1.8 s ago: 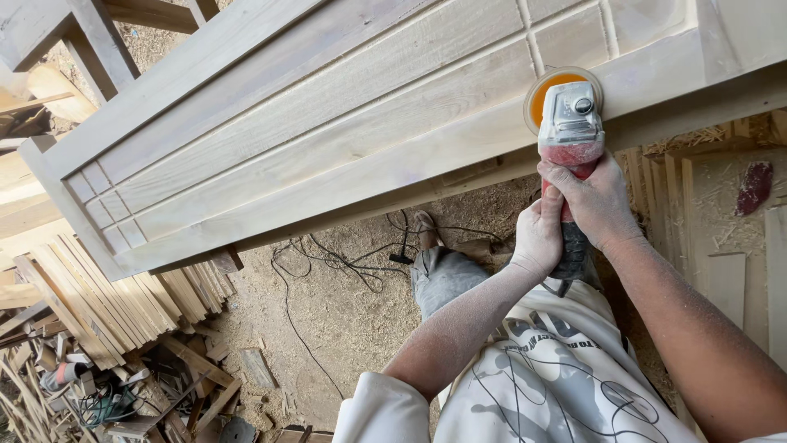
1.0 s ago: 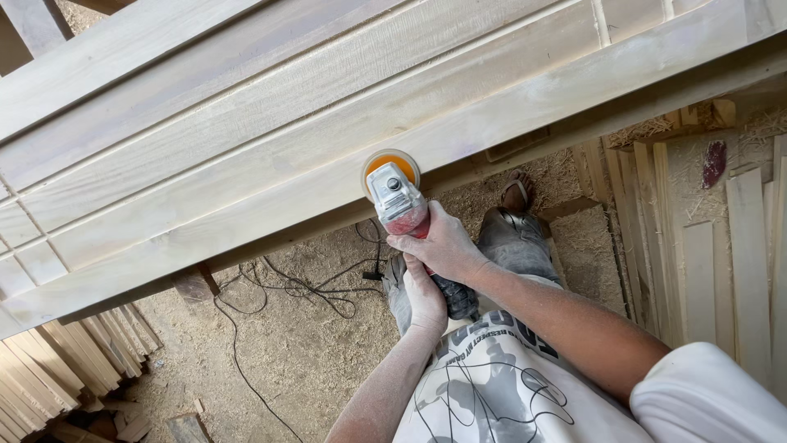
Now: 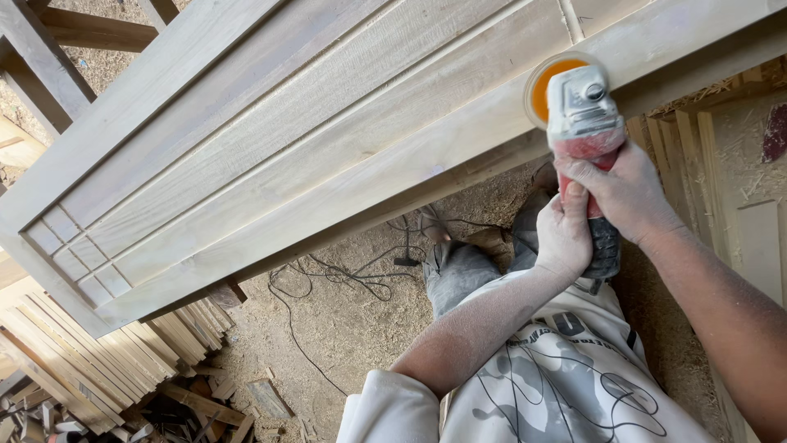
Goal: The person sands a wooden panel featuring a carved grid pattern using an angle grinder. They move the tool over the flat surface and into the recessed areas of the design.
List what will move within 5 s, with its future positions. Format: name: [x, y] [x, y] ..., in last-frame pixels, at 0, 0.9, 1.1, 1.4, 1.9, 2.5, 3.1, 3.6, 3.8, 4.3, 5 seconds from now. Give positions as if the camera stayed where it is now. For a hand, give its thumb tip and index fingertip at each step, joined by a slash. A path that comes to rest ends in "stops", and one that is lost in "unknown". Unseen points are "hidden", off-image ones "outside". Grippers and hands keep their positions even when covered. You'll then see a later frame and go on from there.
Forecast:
red and silver angle grinder with orange sanding disc: [585, 144] [527, 159] [594, 135] [665, 91] [762, 37] [616, 110] [749, 42] [716, 54] [644, 102] outside [767, 56]
left hand: [571, 187]/[591, 200] [510, 202]/[541, 213] [576, 177]/[600, 191] [643, 140]/[662, 164] [720, 94]/[713, 135] [601, 158]/[626, 175] [726, 94]/[729, 129] [687, 108]/[694, 142] [626, 149]/[645, 165] [775, 79]/[760, 125] [739, 104]/[732, 138]
right hand: [560, 166]/[569, 150] [510, 180]/[532, 154] [584, 151]/[605, 122] [670, 106]/[683, 85] [757, 51]/[755, 40] [625, 123]/[645, 99] [752, 55]/[755, 41] [714, 66]/[721, 51] [658, 107]/[677, 81] outside [760, 66]/[762, 50]

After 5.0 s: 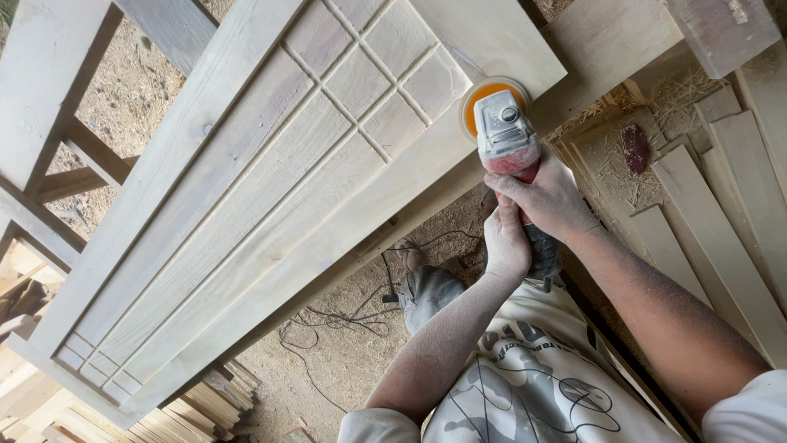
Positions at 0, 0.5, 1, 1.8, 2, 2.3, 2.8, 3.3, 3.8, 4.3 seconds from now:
red and silver angle grinder with orange sanding disc: [512, 159] [508, 171] [508, 158] [454, 73] [435, 51] [405, 2] outside [477, 86] [523, 122] [466, 163]
left hand: [501, 197]/[529, 206] [497, 211]/[526, 221] [494, 195]/[517, 215] [437, 115]/[464, 139] [416, 90]/[445, 125] [384, 42]/[421, 85] outside/[394, 43] [454, 118]/[471, 150] [497, 149]/[507, 174] [450, 190]/[475, 209]
right hand: [489, 181]/[508, 155] [488, 195]/[506, 173] [485, 180]/[504, 161] [426, 88]/[456, 77] [401, 62]/[433, 56] [370, 12]/[406, 12] outside [449, 92]/[478, 90] [498, 124]/[513, 124] [445, 171]/[471, 157]

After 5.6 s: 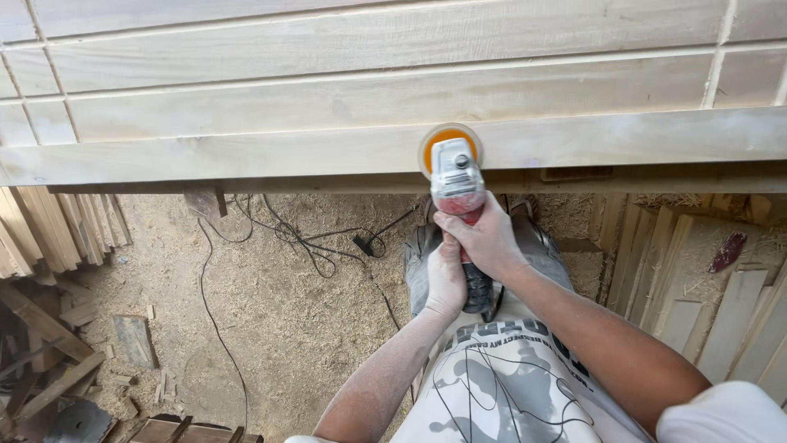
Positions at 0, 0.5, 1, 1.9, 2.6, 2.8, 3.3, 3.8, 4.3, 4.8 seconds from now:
red and silver angle grinder with orange sanding disc: [459, 202] [436, 199] [367, 195] [49, 200] outside outside outside outside outside outside
left hand: [447, 237]/[469, 252] [425, 233]/[453, 248] [359, 226]/[393, 238] [51, 227]/[107, 238] outside/[41, 232] outside/[19, 219] outside outside outside outside
right hand: [441, 216]/[457, 197] [416, 217]/[432, 203] [338, 213]/[347, 205] [8, 218]/[48, 207] outside outside outside outside outside outside

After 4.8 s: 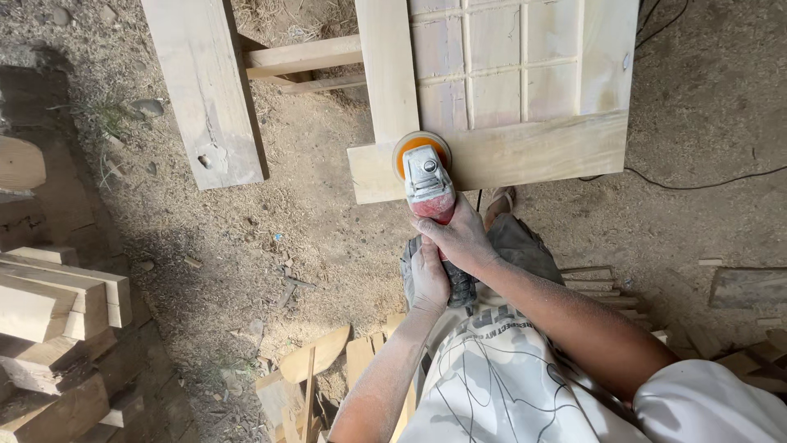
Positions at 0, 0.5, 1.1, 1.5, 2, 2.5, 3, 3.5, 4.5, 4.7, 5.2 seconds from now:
red and silver angle grinder with orange sanding disc: [434, 204] [496, 199] [599, 182] [499, 201] [510, 200] [592, 188] [565, 193] [414, 214] [380, 200] [385, 201] [444, 203]
left hand: [427, 241]/[442, 247] [485, 229]/[502, 240] [577, 211]/[573, 229] [485, 231]/[498, 246] [497, 227]/[515, 241] [571, 214]/[568, 241] [545, 222]/[548, 240] [407, 241]/[430, 257] [372, 232]/[400, 244] [377, 229]/[405, 243] [426, 231]/[444, 244]
right hand: [418, 226]/[434, 202] [485, 213]/[497, 192] [584, 190]/[586, 182] [485, 215]/[501, 198] [500, 212]/[519, 197] [585, 195]/[596, 185] [552, 202]/[562, 191] [397, 230]/[418, 212] [357, 219]/[377, 199] [362, 218]/[384, 197] [416, 214]/[429, 206]

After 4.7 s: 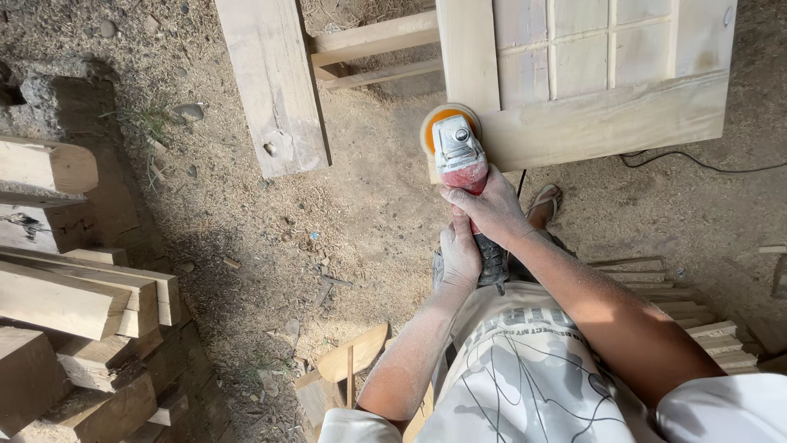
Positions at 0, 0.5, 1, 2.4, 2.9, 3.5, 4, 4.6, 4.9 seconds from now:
red and silver angle grinder with orange sanding disc: [465, 176] [531, 174] [467, 199] [659, 166] [501, 188] [517, 189] [601, 169] [670, 166] [603, 180]
left hand: [458, 206]/[480, 222] [511, 206]/[524, 221] [460, 231]/[485, 240] [636, 196]/[627, 217] [489, 218]/[503, 238] [507, 221]/[525, 232] [584, 200]/[592, 222] [647, 189]/[622, 214] [580, 196]/[555, 215]
right hand: [447, 192]/[465, 171] [505, 186]/[514, 178] [452, 217]/[472, 183] [648, 173]/[647, 165] [488, 202]/[503, 185] [506, 206]/[523, 188] [591, 180]/[603, 167] [656, 164]/[653, 162] [589, 174]/[592, 174]

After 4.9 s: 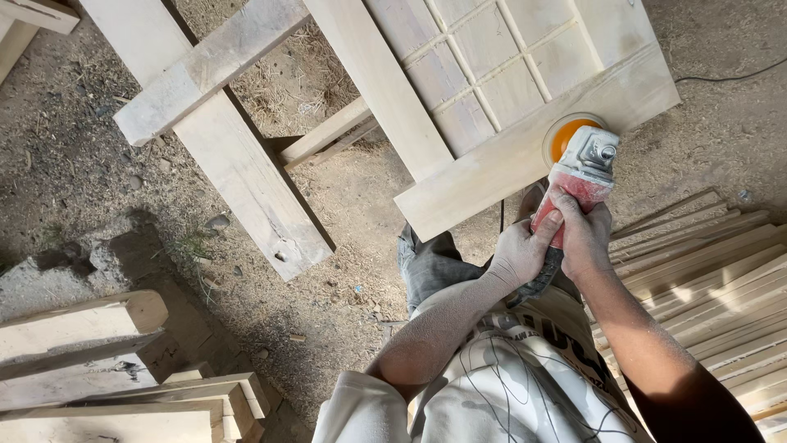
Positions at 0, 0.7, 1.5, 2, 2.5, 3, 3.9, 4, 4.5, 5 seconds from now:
red and silver angle grinder with orange sanding disc: [578, 187] [408, 193] [415, 193] [333, 72] [389, 164] [441, 220] [467, 238] [463, 238] [563, 197] [665, 139]
left hand: [558, 213]/[548, 229] [391, 217]/[408, 230] [387, 210]/[384, 230] [307, 96]/[328, 137] [360, 178]/[367, 204] [413, 234]/[403, 253] [464, 269]/[484, 261] [464, 269]/[483, 258] [558, 233]/[575, 230] [646, 178]/[648, 191]
right hand: [560, 188]/[567, 181] [383, 198]/[402, 188] [392, 188]/[399, 188] [305, 70]/[329, 69] [364, 157]/[379, 156] [423, 217]/[429, 218] [457, 263]/[478, 225] [455, 262]/[482, 216] [554, 221]/[558, 202] [654, 160]/[650, 151]

